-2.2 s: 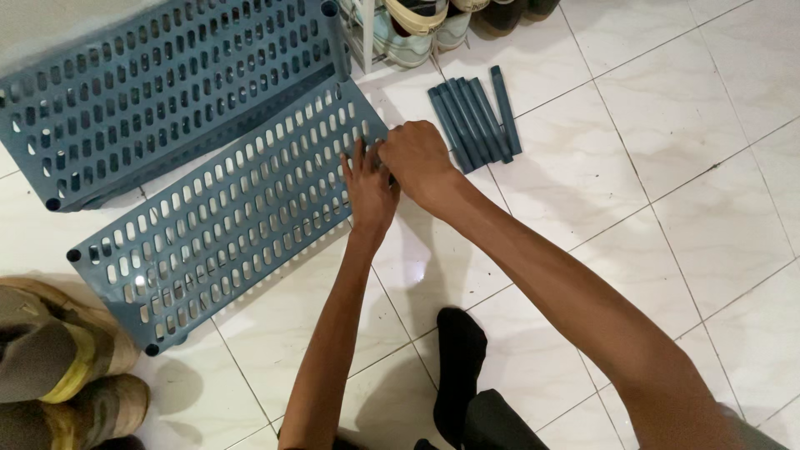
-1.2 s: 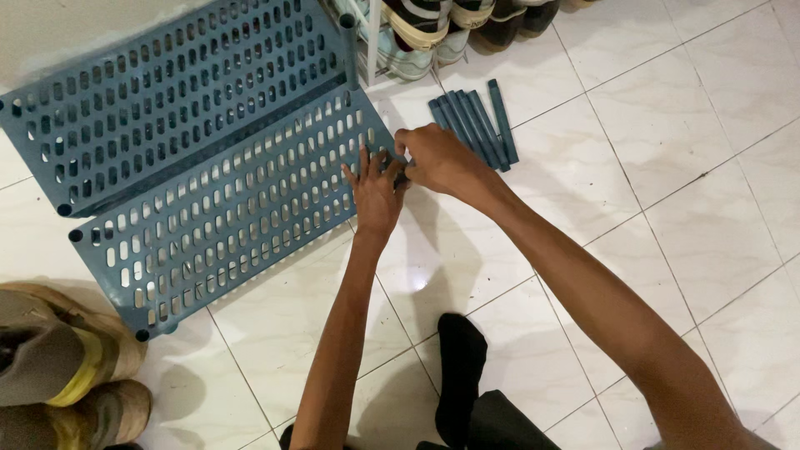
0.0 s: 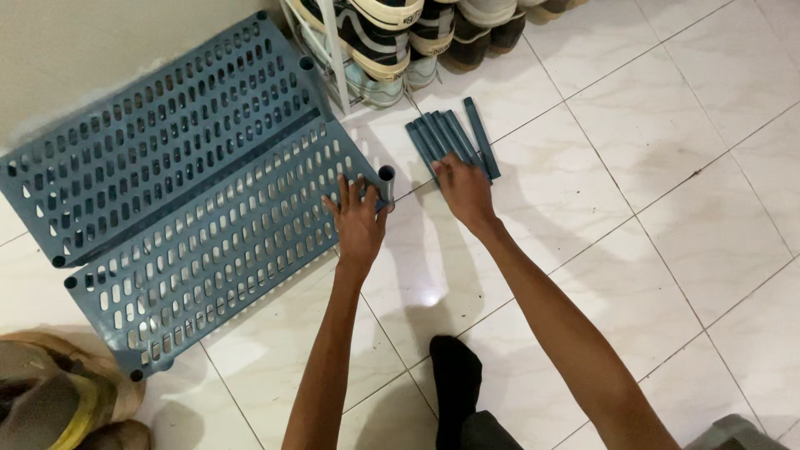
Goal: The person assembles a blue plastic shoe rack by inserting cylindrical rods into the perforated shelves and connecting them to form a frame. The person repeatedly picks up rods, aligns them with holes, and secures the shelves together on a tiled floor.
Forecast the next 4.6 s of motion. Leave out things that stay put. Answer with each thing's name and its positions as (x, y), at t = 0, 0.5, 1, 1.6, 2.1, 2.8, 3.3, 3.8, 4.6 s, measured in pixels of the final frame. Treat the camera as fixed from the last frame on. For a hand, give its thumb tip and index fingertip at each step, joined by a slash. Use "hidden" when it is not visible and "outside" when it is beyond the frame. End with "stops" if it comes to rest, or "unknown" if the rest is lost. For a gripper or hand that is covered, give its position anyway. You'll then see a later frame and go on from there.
blue perforated plastic shelf: (225, 247) (227, 241) (217, 241) (220, 236) (242, 198) (240, 162) (235, 171) (220, 171) (237, 190)
blue plastic rod: (422, 150) (423, 146) (396, 129) (236, 151) (100, 222) (40, 283) (20, 319) (61, 323) (72, 308)
left hand: (388, 206)/(376, 190) (384, 202)/(370, 187) (379, 203)/(366, 183) (275, 224)/(275, 214) (184, 264)/(169, 247) (172, 267)/(136, 277) (171, 266)/(140, 278) (174, 269)/(145, 281) (193, 268)/(131, 284)
right hand: (435, 165)/(444, 172) (433, 190)/(446, 173) (416, 165)/(423, 169) (318, 158)/(326, 152) (191, 201)/(188, 180) (119, 254)/(112, 239) (92, 286)/(80, 270) (122, 287)/(84, 279) (93, 290)/(97, 267)

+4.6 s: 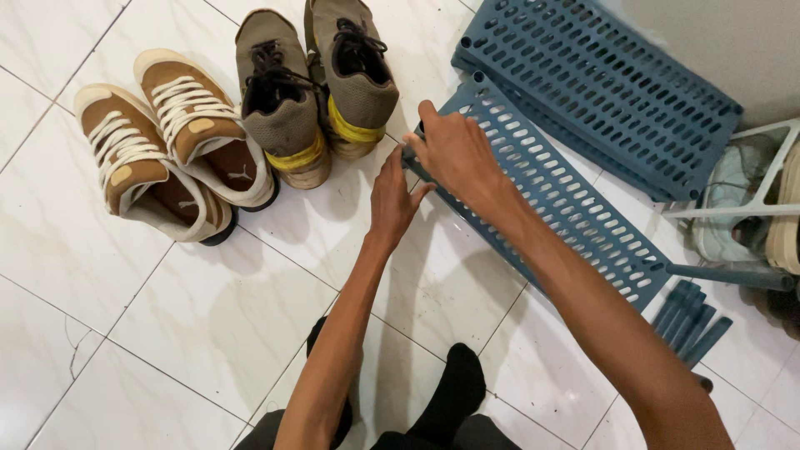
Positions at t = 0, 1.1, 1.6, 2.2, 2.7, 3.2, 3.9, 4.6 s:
blue perforated plastic shelf: (544, 204) (560, 187) (566, 183) (579, 196) (548, 203) (529, 183) (526, 176) (524, 170)
blue plastic rod: (412, 149) (420, 151) (394, 152) stops
blue plastic rod: (677, 330) (677, 330) (677, 330) (677, 330) (677, 330) (677, 330) (677, 306) (768, 267)
left hand: (434, 187)/(400, 144) (442, 193)/(410, 155) (440, 193)/(407, 162) (520, 202)/(521, 186) (586, 273)/(603, 259) (591, 289)/(612, 273) (587, 272)/(603, 262) (540, 191)/(557, 177)
right hand: (410, 137)/(432, 129) (406, 159)/(421, 143) (438, 165)/(450, 132) (576, 207)/(587, 196) (623, 303)/(624, 311) (615, 332)/(618, 338) (645, 322)/(652, 332) (746, 256)/(768, 266)

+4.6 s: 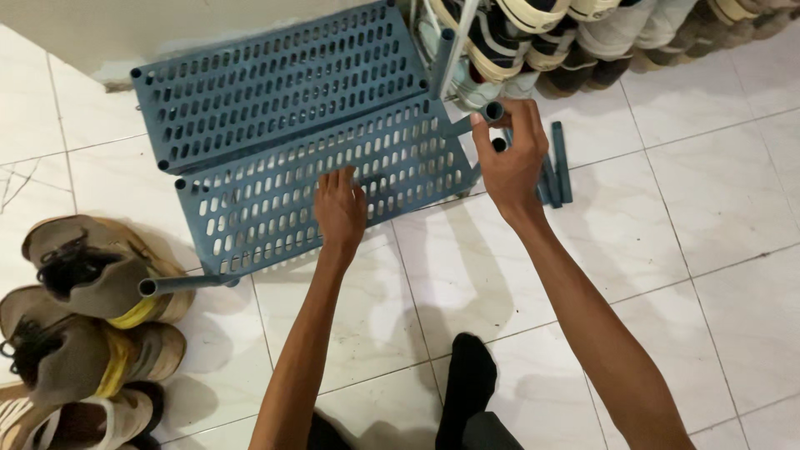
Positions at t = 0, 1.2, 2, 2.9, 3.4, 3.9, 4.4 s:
blue perforated plastic shelf: (325, 188) (342, 176) (333, 191) stops
blue plastic rod: (472, 121) (237, 149) (153, 184) (151, 178) (159, 179) (152, 180) (167, 178)
left hand: (353, 188)/(352, 169) (311, 208)/(308, 191) (244, 206)/(209, 200) (245, 206)/(208, 200) (249, 208)/(212, 197) stops
right hand: (475, 117)/(492, 110) (247, 140)/(252, 124) (168, 184)/(159, 165) (159, 181)/(147, 165) (162, 184)/(157, 164) (164, 185)/(134, 161) (175, 182)/(158, 159)

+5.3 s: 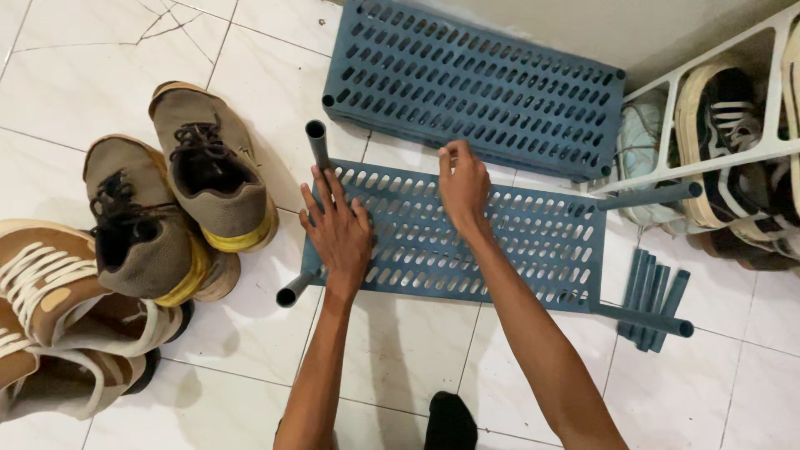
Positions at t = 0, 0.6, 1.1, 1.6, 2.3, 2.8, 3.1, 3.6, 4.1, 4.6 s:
blue perforated plastic shelf: (456, 240) (468, 239) (470, 243) (478, 235) stops
blue perforated plastic shelf: (475, 82) (475, 82) (487, 84) (491, 81) (484, 87) (489, 70) (494, 64) (517, 59) (545, 91) (537, 111)
left hand: (354, 201)/(327, 172) (359, 202)/(335, 169) (358, 202)/(332, 172) (401, 189)/(401, 157) (433, 126)/(447, 108) (425, 122)/(448, 98) (419, 122)/(446, 93) (441, 124)/(459, 95) (464, 155)/(488, 124) (473, 173)/(483, 141)
right hand: (444, 152)/(448, 151) (487, 156)/(483, 124) (497, 142)/(495, 114) (490, 139)/(512, 116) (482, 149)/(499, 128) (483, 144)/(498, 127) (487, 141)/(502, 126) (503, 151)/(525, 136) (534, 185)/(557, 174) (534, 195)/(556, 183)

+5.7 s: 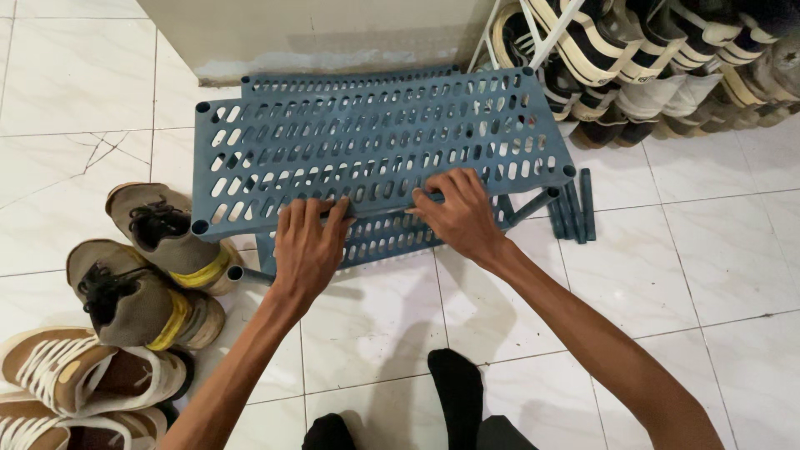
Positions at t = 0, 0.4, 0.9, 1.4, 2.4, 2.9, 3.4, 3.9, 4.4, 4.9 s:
blue perforated plastic shelf: (379, 150) (373, 151) (376, 153) (382, 159) (367, 167) (350, 175) (342, 169) (346, 167) (339, 167) (325, 164)
blue plastic rod: (531, 206) (531, 206) (531, 206) (531, 206) hidden hidden (535, 192) (527, 193) (520, 197) (507, 198)
left hand: (346, 221)/(343, 198) (347, 223)/(342, 202) (356, 229)/(346, 209) (381, 232)/(386, 204) (377, 225)/(407, 195) (474, 207)/(522, 175) (479, 202)/(526, 170) (466, 198)/(521, 172) stops
right hand: (416, 214)/(417, 195) (411, 217)/(418, 197) (412, 221)/(420, 202) (416, 223)/(421, 207) (514, 181)/(544, 156) (510, 203)/(543, 162) (516, 196)/(525, 176) (513, 194)/(524, 176) (511, 194)/(521, 174) (497, 193)/(501, 181)

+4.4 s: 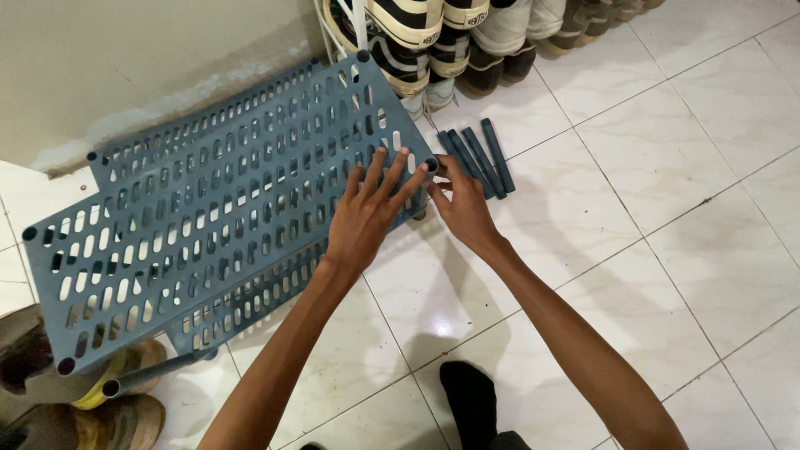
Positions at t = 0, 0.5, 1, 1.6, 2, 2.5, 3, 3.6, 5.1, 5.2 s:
blue perforated plastic shelf: (231, 215) (220, 215) (215, 217) (232, 220) (226, 221) (210, 227) (208, 242) (219, 251) (239, 246) (239, 244)
left hand: (386, 202)/(423, 164) (383, 206)/(420, 163) (381, 204)/(417, 163) (370, 215)/(414, 172) (346, 112)/(325, 68) (324, 72)/(318, 77) (320, 71)/(316, 81) (329, 76)/(323, 89) (337, 77)/(334, 88) (337, 77)/(335, 88)
right hand: (427, 183)/(430, 160) (416, 184)/(418, 170) (435, 157)/(423, 144) (381, 108)/(379, 106) (378, 107)/(367, 111) (382, 105)/(370, 113) (384, 88)/(374, 86) (376, 101)/(366, 83) (380, 97)/(369, 85) (379, 95)/(368, 83)

